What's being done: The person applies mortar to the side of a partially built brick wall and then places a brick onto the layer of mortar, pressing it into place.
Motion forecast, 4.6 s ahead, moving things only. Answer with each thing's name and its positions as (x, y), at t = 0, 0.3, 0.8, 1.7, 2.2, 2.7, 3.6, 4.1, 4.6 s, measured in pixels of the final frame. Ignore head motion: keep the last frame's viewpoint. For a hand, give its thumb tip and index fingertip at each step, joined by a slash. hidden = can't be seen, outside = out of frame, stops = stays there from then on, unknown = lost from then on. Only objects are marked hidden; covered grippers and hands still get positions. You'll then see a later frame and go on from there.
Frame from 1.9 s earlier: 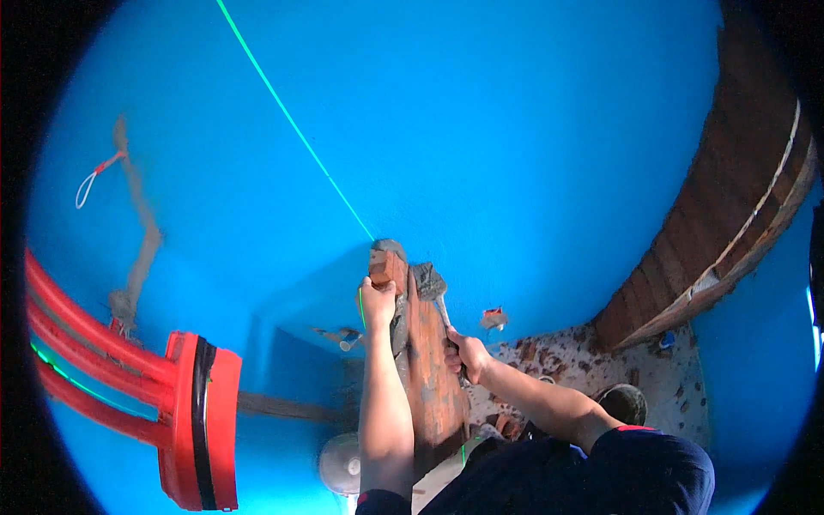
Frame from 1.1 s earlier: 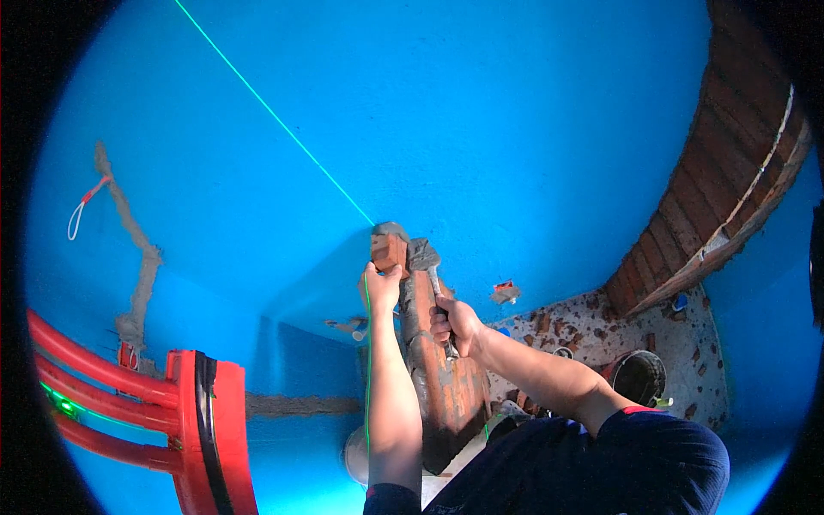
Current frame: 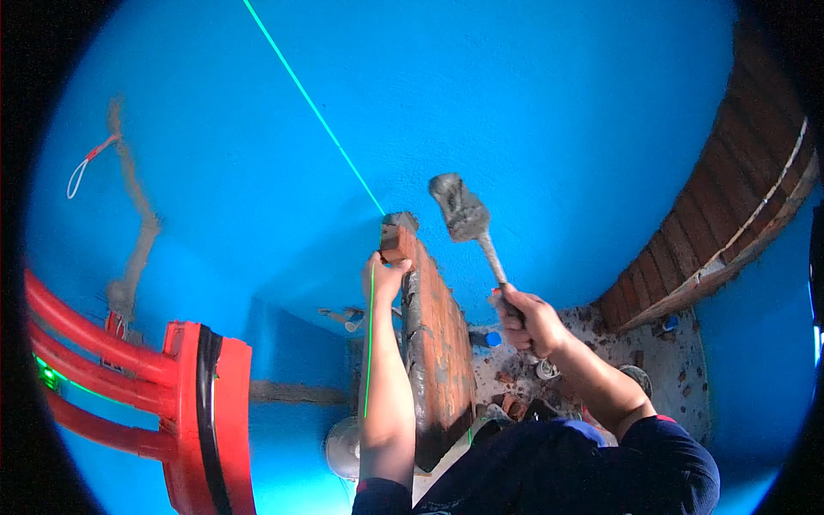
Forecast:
metal brick trowel: (478, 232) (624, 281) (646, 399) (323, 323) (285, 300) (352, 236) (377, 209) (383, 198) (373, 197)
left hand: (402, 264)/(380, 257) (384, 271)/(364, 255) (368, 272)/(359, 260) (397, 360)/(400, 359) (304, 345)/(314, 355) (359, 259)/(368, 269) (381, 220)/(390, 232) (386, 205)/(394, 216) (380, 200)/(384, 211)
right hand: (507, 288)/(510, 314) (634, 333)/(624, 358) (633, 429)/(625, 441) (458, 356)/(437, 337) (429, 136)/(442, 154) (407, 142)/(443, 158) stops

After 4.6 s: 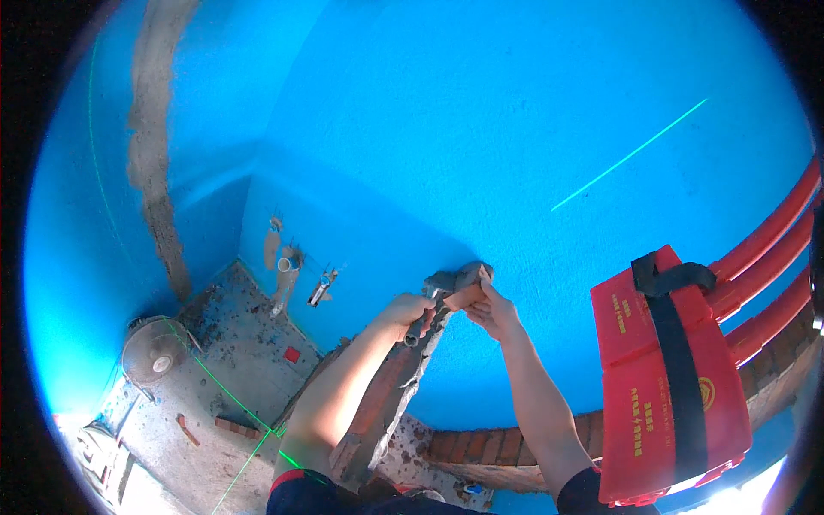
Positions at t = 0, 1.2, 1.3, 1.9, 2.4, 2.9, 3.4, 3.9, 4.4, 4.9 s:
metal brick trowel: (435, 292) (459, 275) (461, 274) (391, 304) (456, 400) (503, 443) (458, 497) outside outside outside
left hand: (436, 299)/(434, 313) (452, 288)/(451, 303) (454, 286)/(453, 302) (377, 361)/(373, 380) (468, 460)/(464, 455) (504, 493)/(499, 481) outside (217, 477)/(212, 480) (202, 441)/(201, 420) (212, 433)/(211, 421)
right hand: (486, 280)/(475, 295) (485, 280)/(472, 295) (485, 280)/(472, 295) (498, 335)/(484, 335) (472, 496)/(449, 490) (491, 491)/(488, 495) outside outside outside outside

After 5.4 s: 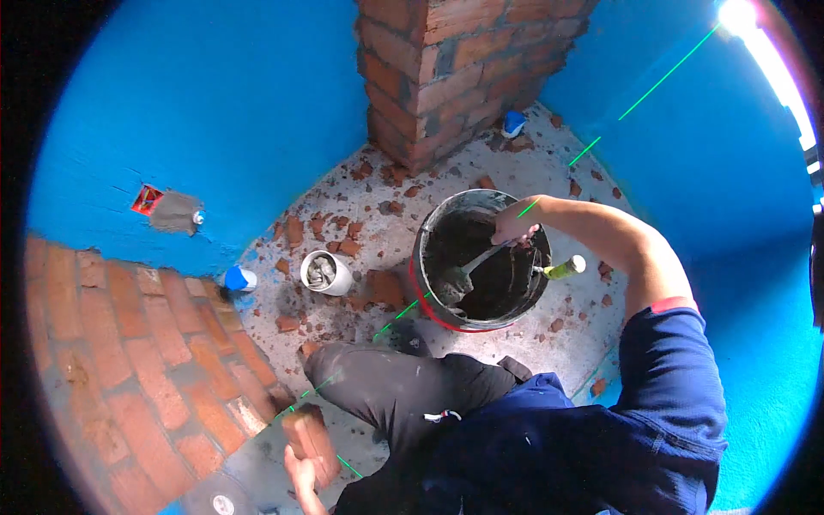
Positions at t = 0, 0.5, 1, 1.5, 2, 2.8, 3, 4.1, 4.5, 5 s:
metal brick trowel: (466, 272) (507, 232) (571, 256) (546, 256) (542, 225) (513, 279) (514, 288) (494, 277) (432, 292) (495, 269)
full-size red clay brick: (310, 444) (249, 402) (459, 327) (475, 316) (458, 312) (426, 256) (418, 266) (412, 272) (382, 282) (343, 323)
left hand: (319, 460)/(299, 445) (255, 440)/(222, 405) (424, 362)/(414, 301) (446, 338)/(436, 278) (429, 346)/(405, 278) (430, 295)/(380, 268) (433, 293)/(379, 273) (413, 300)/(371, 275) (385, 311)/(338, 288) (344, 365)/(299, 329)
right hand: (497, 243)/(520, 244) (588, 237)/(598, 260) (638, 294)/(621, 279) (626, 289)/(629, 263) (616, 289)/(616, 266) (546, 343)/(552, 315) (546, 342)/(552, 313) (533, 334)/(529, 356) (503, 344)/(502, 355) (553, 327)/(559, 356)

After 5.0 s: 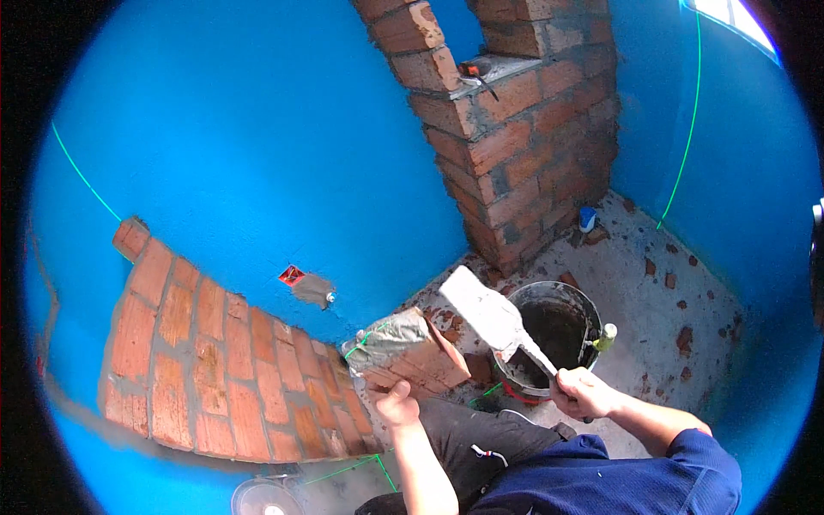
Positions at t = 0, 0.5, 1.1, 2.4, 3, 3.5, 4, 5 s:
metal brick trowel: (514, 335) (517, 375) (585, 397) (294, 321) (190, 243) (239, 217) (261, 196) (275, 224)
full-size red clay brick: (409, 360) (425, 389) (390, 376) (300, 425) (180, 341) (71, 308) (102, 298) (117, 295)
left hand: (404, 383)/(383, 361) (415, 408)/(400, 367) (370, 407)/(357, 382) (310, 448)/(290, 432) (171, 374)/(157, 360) (73, 324)/(69, 323) (107, 308)/(104, 307) (121, 305)/(116, 305)
right hand: (558, 378)/(573, 406) (558, 397)/(571, 413) (612, 423)/(619, 444) (337, 423)/(335, 388) (171, 322)/(200, 320) (230, 270)/(270, 278) (230, 277)/(275, 284) (248, 303)/(289, 319)

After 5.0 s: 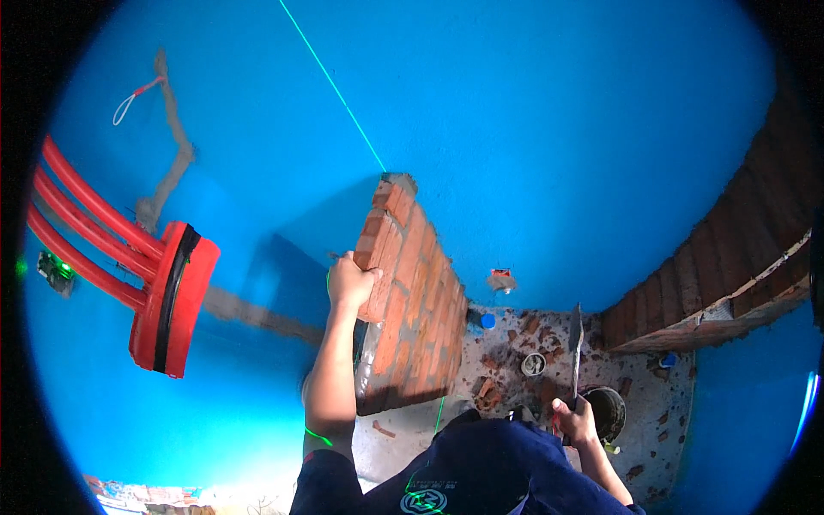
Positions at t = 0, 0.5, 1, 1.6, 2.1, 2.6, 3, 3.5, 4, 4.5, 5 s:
metal brick trowel: (578, 348) (569, 349) (563, 349) (559, 349) (547, 338) (483, 318) (479, 322) (455, 341) (422, 346) stops
left hand: (378, 272)/(362, 260) (377, 272)/(362, 259) (379, 272)/(363, 259) (385, 267)/(352, 250) (360, 328)/(329, 322) (457, 401)/(453, 374) (427, 417)/(428, 411) (367, 349)/(359, 334) (391, 271)/(366, 269) (389, 275)/(375, 272) (387, 276)/(369, 277)
right hand: (554, 401)/(556, 404) (549, 401)/(551, 408) (545, 401)/(548, 407) (547, 402)/(554, 408) (548, 390)/(551, 397) (518, 365)/(516, 388) (512, 370)/(514, 393) (486, 388)/(482, 413) (448, 394)/(444, 417) (439, 394)/(437, 417) (437, 394)/(435, 416)

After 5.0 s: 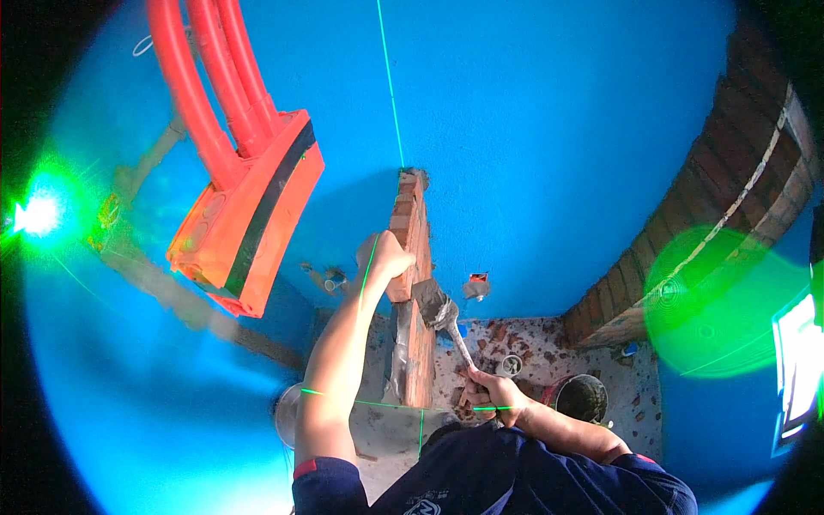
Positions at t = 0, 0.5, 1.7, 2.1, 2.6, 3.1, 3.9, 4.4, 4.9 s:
metal brick trowel: (448, 322) (453, 313) (444, 246) (439, 248) (467, 224) (437, 260) (429, 255) (430, 252) (565, 312)
full-size red clay brick: (404, 246) (405, 244) (404, 251) (406, 246) (400, 239) (386, 253) (381, 253) (380, 255) (394, 254)
left hand: (409, 259)/(391, 261) (411, 258)/(393, 258) (415, 288)/(371, 279) (413, 285)/(386, 275) (406, 288)/(381, 281) (395, 288)/(376, 273) (394, 290)/(378, 275) (397, 291)/(377, 273) (330, 336)/(325, 337)
right hand: (475, 366)/(477, 389) (479, 358)/(479, 380) (509, 289)/(499, 293) (501, 290)/(499, 301) (497, 286)/(483, 295) (442, 294)/(435, 315) (434, 292)/(428, 312) (449, 294)/(447, 318) (574, 352)/(562, 375)

